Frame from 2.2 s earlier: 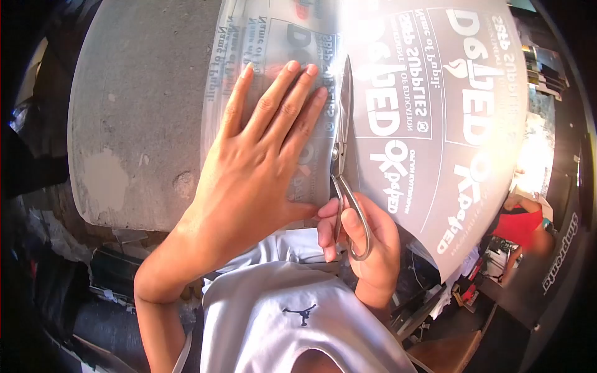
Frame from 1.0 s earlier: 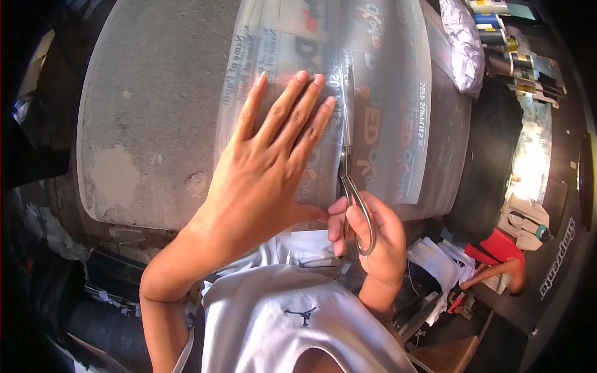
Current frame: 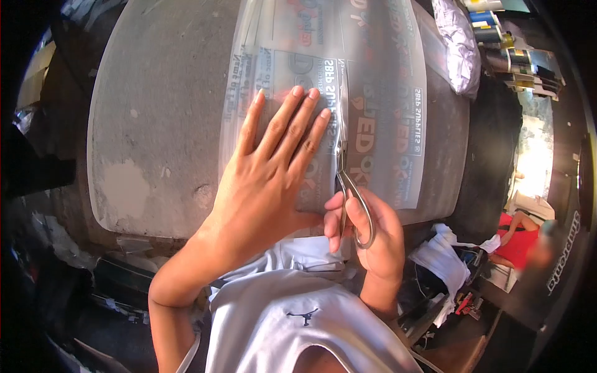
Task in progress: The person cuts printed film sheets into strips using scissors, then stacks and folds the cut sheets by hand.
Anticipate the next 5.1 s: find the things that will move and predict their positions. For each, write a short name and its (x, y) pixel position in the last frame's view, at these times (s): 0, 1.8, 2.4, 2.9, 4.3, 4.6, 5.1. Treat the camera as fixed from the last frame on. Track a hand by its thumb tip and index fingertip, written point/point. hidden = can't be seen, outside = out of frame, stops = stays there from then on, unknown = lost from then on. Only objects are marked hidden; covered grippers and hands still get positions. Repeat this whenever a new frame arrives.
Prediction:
large metal scissors: (340, 154) (346, 120) (345, 108) (347, 88) (358, 50) (359, 47) (356, 37)
left hand: (319, 217)/(329, 113) (324, 217)/(325, 111) (324, 221)/(327, 111) (325, 224)/(329, 110) (330, 218)/(340, 122) stops
right hand: (354, 197)/(331, 205) (354, 161)/(334, 171) (358, 146)/(335, 160) (359, 126)/(338, 144) (367, 67)/(341, 88) (371, 61)/(342, 83) (367, 50)/(342, 71)

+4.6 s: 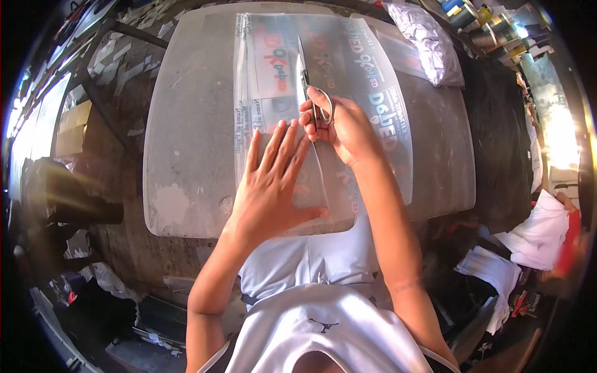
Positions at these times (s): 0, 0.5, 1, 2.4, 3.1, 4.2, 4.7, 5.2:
large metal scissors: (306, 81) (304, 74) (303, 66) (299, 56) (299, 54) (297, 50) (296, 44) (295, 40)
right hand: (315, 87)/(305, 109) (311, 81)/(305, 101) (314, 74)/(307, 94) (311, 60)/(304, 81) (309, 60)/(303, 80) (306, 53)/(300, 74) (304, 47)/(298, 68) (302, 41)/(298, 61)

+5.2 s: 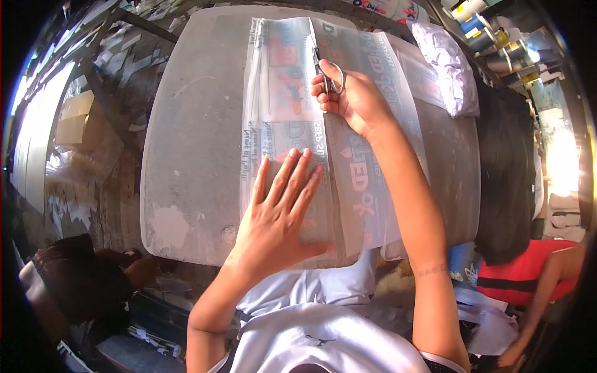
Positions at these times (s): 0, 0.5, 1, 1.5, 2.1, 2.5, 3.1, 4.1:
large metal scissors: (317, 58) (316, 50) (330, 4) (448, 189) (452, 230) (432, 258) (359, 283) (374, 310)
translucent printed film sheet: (359, 140) (359, 140) (359, 140) (359, 140) (369, 126) (349, 128) (342, 136) (326, 128)
right hand: (325, 61)/(318, 83) (324, 53)/(316, 74) (334, 8)/(327, 26) (464, 196)/(434, 206) (463, 236)/(439, 244) (443, 277)/(414, 284) (378, 313)/(353, 309) (377, 325)/(368, 324)

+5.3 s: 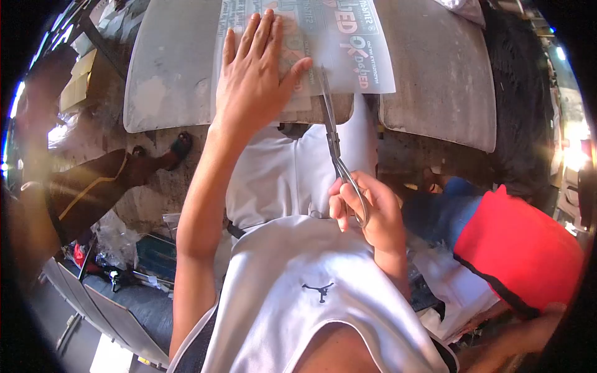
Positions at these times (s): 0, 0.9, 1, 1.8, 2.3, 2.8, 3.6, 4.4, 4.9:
large metal scissors: (333, 145) (336, 142) (335, 141) (333, 137) (332, 137) (330, 129) (327, 111) (322, 93) (320, 86)
translucent printed film sheet: (322, 28) (322, 36) (321, 36) (321, 42) (320, 44) (320, 43) (314, 36) (305, 24) (308, 22)
left hand: (302, 59)/(280, 16) (321, 77)/(309, 28) (322, 76)/(308, 26) (314, 71)/(307, 29) (317, 75)/(289, 22) (320, 71)/(286, 21) (320, 76)/(300, 22) (321, 76)/(301, 18) (313, 71)/(302, 16)
right hand: (346, 185)/(333, 194) (344, 185)/(334, 193) (343, 184)/(335, 191) (341, 177)/(330, 187) (338, 178)/(331, 191) (337, 168)/(331, 180) (336, 149)/(330, 165) (332, 127)/(326, 147) (330, 119)/(319, 139)

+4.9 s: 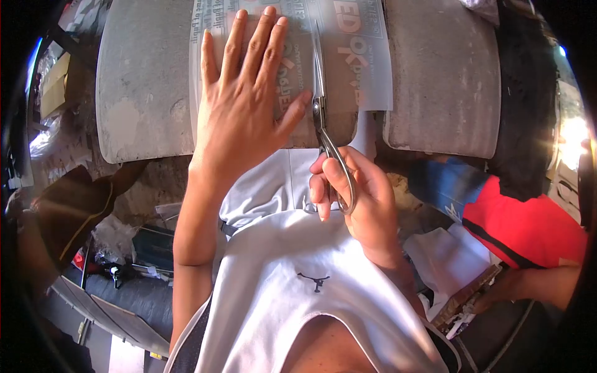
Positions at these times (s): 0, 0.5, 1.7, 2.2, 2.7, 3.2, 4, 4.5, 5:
large metal scissors: (320, 112) (321, 107) (313, 105) (311, 96) (311, 87) (311, 78) (308, 68) (308, 63) (308, 57)
translucent printed film sheet: (308, 33) (308, 34) (287, 46) (287, 41) (288, 37) (289, 33) (288, 30) stops
left hand: (311, 88)/(297, 16) (309, 92)/(296, 20) (295, 111)/(279, 35) (292, 110)/(278, 33) unknown
right hand: (331, 159)/(317, 173) (332, 152)/(319, 169) (325, 152)/(318, 165) (322, 143)/(315, 156) (322, 134)/(315, 148) (322, 123)/(315, 139) (321, 111)/(314, 129) (321, 106)/(314, 124) (320, 99)/(315, 120)

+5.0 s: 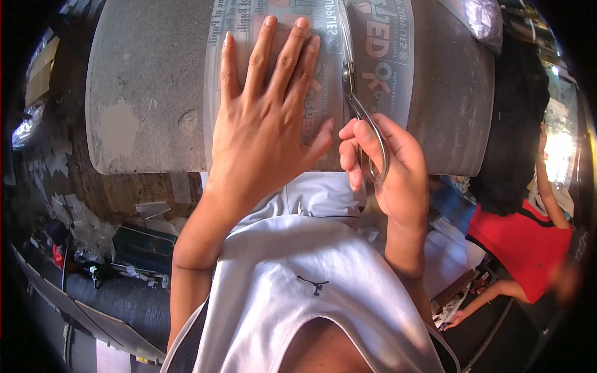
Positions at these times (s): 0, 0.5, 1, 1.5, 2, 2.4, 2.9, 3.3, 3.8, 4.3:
large metal scissors: (350, 77) (349, 71) (349, 65) (350, 62) (350, 64) (350, 63) (348, 58) (350, 53) (352, 47) (354, 41)
translucent printed film sheet: (331, 42) (333, 40) (334, 38) (334, 35) (334, 36) (331, 35) (329, 32) (332, 30) (334, 28) (334, 23)

